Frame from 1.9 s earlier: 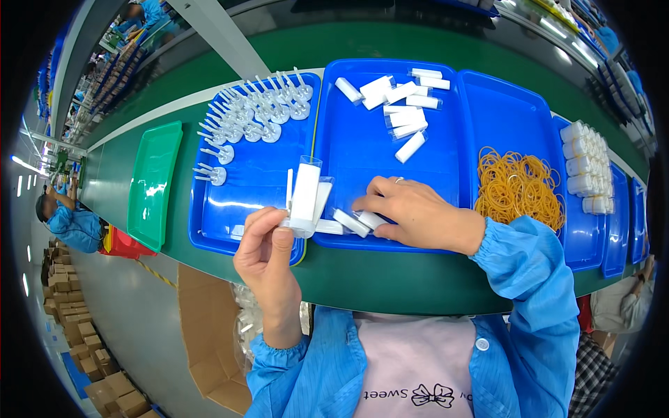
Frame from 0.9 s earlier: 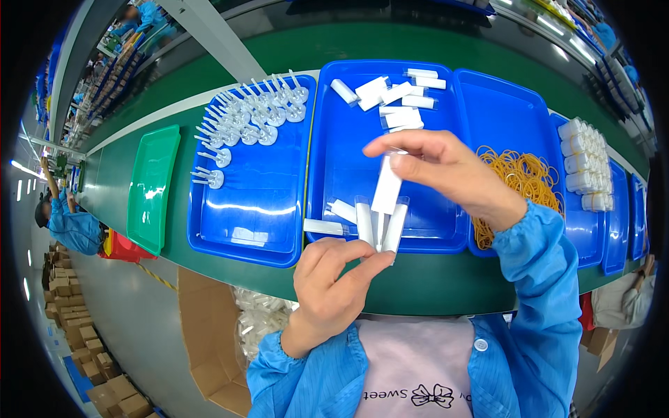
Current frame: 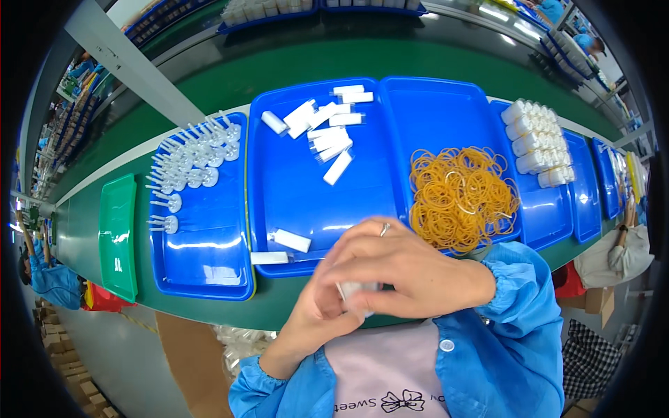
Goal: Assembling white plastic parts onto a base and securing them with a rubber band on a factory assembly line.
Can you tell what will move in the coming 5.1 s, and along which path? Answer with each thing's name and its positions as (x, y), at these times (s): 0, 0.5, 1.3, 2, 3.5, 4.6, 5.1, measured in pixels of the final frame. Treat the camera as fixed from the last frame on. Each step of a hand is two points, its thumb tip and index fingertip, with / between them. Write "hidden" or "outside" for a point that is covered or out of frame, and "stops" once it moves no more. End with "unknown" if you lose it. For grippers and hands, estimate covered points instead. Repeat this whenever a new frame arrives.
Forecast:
round pronged base with white parts: (355, 295) (311, 297) (364, 263) (301, 271) (548, 177) (530, 182) (530, 182)
round pronged plastic base: (168, 224) (168, 224) (168, 224) (168, 224) (167, 223) (192, 262) (267, 272)
white rectangular plastic part: (292, 240) (292, 240) (292, 240) (292, 240) (292, 240) hidden (308, 174)
left hand: (361, 315)/(343, 241) (310, 306)/(338, 273) (401, 271)/(383, 221) (250, 262)/(290, 244) (179, 236)/(168, 225) (202, 265)/(192, 259) (277, 277)/(271, 269)
right hand: (358, 284)/(339, 269) (440, 151)/(442, 148) (383, 241)/(386, 236) (437, 301)/(398, 268) (550, 177)/(561, 169) (298, 236)/(277, 223) (310, 153)/(307, 141)

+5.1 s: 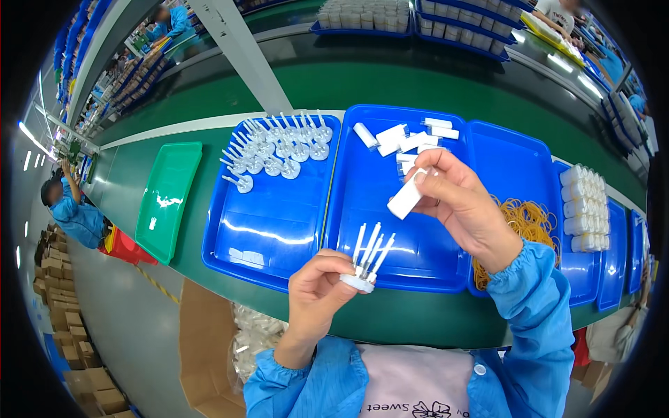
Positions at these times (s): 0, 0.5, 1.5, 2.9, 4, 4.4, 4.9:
round pronged plastic base: (360, 276) (365, 278) (333, 268) (352, 284) (364, 264) (381, 267) (385, 273)
white rectangular plastic part: (409, 195) (405, 220) (345, 240) (376, 269) (377, 252) (397, 254) (403, 263)
white rectangular plastic part: (420, 193) (420, 193) (420, 193) hidden (411, 198) (397, 218) (417, 225)
left hand: (355, 282)/(348, 272) (360, 285)/(361, 272) (331, 280)/(318, 265) (345, 289)/(351, 278) (357, 276)/(359, 264) (374, 278)/(384, 266) (374, 290)/(389, 282)
right hand: (419, 178)/(415, 166) (415, 202)/(407, 195) (375, 244)/(363, 220) (394, 216)/(388, 217) (418, 205)/(407, 191) (410, 219)/(392, 210) (428, 201)/(411, 177)

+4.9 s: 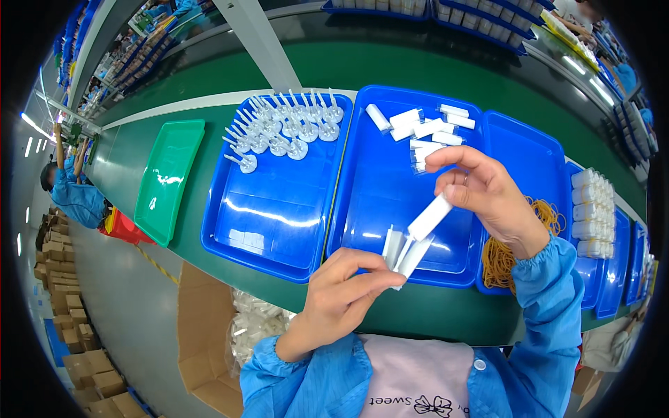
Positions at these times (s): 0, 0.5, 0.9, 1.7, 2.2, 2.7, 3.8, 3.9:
round pronged plastic base: (397, 268) (401, 274) (401, 286) (387, 266) (409, 271) (415, 271) (433, 309) (426, 303)
white rectangular plastic part: (431, 216) (436, 235) (437, 264) hidden hidden hidden hidden hidden
white rectangular plastic part: (431, 167) (431, 167) (431, 167) (429, 174) (435, 209) (429, 216) hidden hidden
left hand: (382, 282)/(398, 275) (381, 295)/(407, 285) (383, 309)/(412, 301) (378, 278)/(381, 268) (395, 292)/(413, 281) (398, 292)/(420, 280) (429, 329)/(445, 271) (428, 329)/(452, 278)
right hand: (445, 192)/(428, 165) (453, 215)/(442, 198) (452, 239)/(444, 226) (427, 195)/(419, 185) (423, 187)/(421, 186) (423, 190)/(415, 199) (450, 278)/(442, 261) (458, 272)/(449, 254)

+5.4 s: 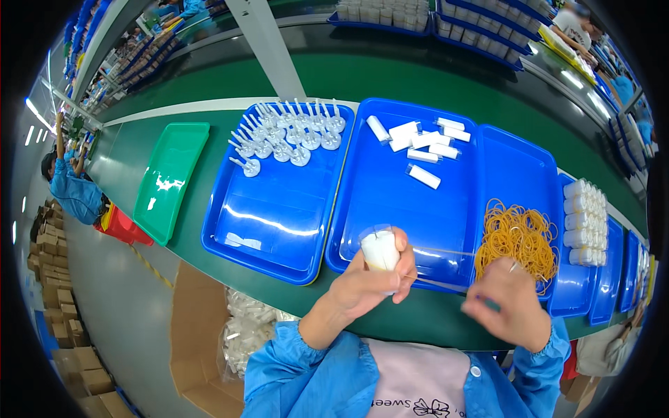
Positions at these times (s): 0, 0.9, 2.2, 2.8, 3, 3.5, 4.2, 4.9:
round pronged plastic base: (380, 254) (437, 287) (581, 251) stops
round pronged plastic base: (250, 167) (250, 167) (228, 178) (288, 225) (293, 225) (285, 227) (393, 267) (398, 268)
white rectangular plastic part: hidden hidden hidden hidden hidden (399, 165) (428, 208) (416, 252)
white rectangular plastic part: (422, 156) (422, 156) (422, 156) (420, 172) (416, 201) hidden hidden (452, 199)
white rectangular plastic part: (423, 177) (423, 177) (423, 177) (417, 199) (426, 228) (429, 227) stops
white rectangular plastic part: hidden hidden hidden (398, 153) (396, 173) stops
left hand: (397, 273)/(400, 246) (426, 284)/(432, 230) (222, 182)/(221, 180) (278, 231)/(274, 225) (282, 231)/(279, 224) (276, 234)/(273, 224) (374, 268)/(372, 258) (386, 270)/(380, 254)
right hand: (465, 313)/(469, 301) (436, 308)/(449, 279) (576, 245)/(586, 231) (411, 206)/(407, 173) (427, 222)/(418, 198) (402, 203)/(394, 189) (432, 185)/(428, 194) (413, 235)/(415, 235)

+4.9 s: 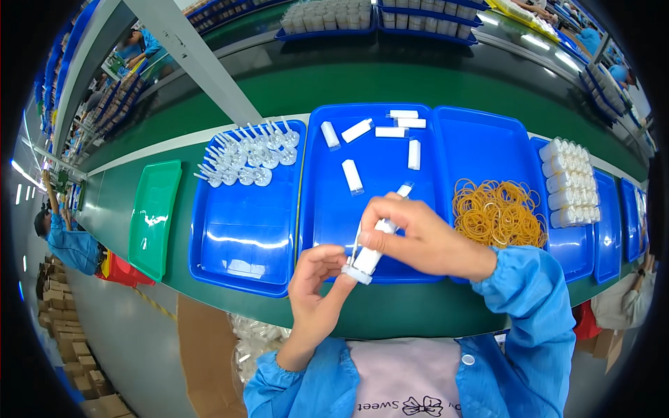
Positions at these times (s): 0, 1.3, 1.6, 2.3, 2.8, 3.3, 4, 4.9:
round pronged plastic base: (359, 270) (334, 267) (320, 250) (359, 274) (372, 280) (372, 287) (370, 267) (371, 266)
white rectangular plastic part: (372, 251) (337, 238) (318, 226) (374, 255) (388, 265) (388, 278) hidden hidden
white rectangular plastic part: (401, 192) (401, 192) (401, 192) (400, 209) (401, 219) (402, 241) (379, 248) hidden
white rectangular plastic part: (396, 222) (396, 222) (396, 222) hidden hidden hidden hidden (391, 202)
left hand: (352, 272)/(345, 259) (318, 276)/(319, 250) (307, 258)/(305, 239) (351, 285)/(352, 273) (362, 289)/(371, 280) (368, 300)/(372, 293) (362, 276)/(355, 260) (362, 276)/(372, 269)
right hand: (363, 236)/(371, 235) (387, 237)/(371, 224) (397, 197)/(388, 187) (394, 196)/(388, 198) (394, 225)/(391, 220) (391, 254)/(393, 249) (386, 243)/(377, 226) (401, 186)/(390, 173)

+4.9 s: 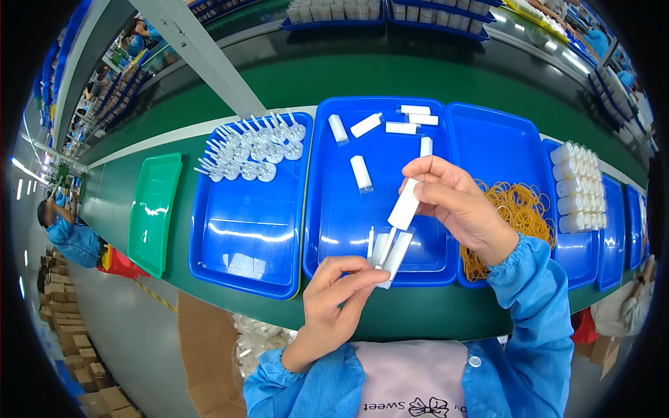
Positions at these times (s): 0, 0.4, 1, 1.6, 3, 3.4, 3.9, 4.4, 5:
round pronged plastic base: (380, 270) (378, 275) (372, 264) (386, 274) (380, 295) (379, 287) (413, 263) (352, 271) (422, 307)
white rectangular plastic part: (406, 205) (389, 253) hidden hidden hidden hidden hidden hidden hidden
white rectangular plastic part: (426, 147) (426, 147) (412, 178) (397, 208) hidden hidden hidden hidden hidden
yellow rubber band: hidden hidden hidden hidden hidden (472, 165) (454, 214) (420, 285) hidden
left hand: (372, 280)/(382, 273) (370, 277)/(368, 263) (364, 274)/(362, 264) (379, 289)/(386, 280) (398, 312)/(412, 279) (418, 303)/(398, 248) (430, 280)/(421, 255) (311, 258)/(363, 256) (422, 295)/(427, 246)
right hand: (416, 187)/(404, 173) (396, 243)/(387, 220) (413, 157)/(414, 132) (400, 203)/(389, 175) (483, 169)/(485, 166) (478, 173)/(485, 175) (393, 332)/(374, 320) (489, 311)/(482, 271) (410, 320)/(404, 295)

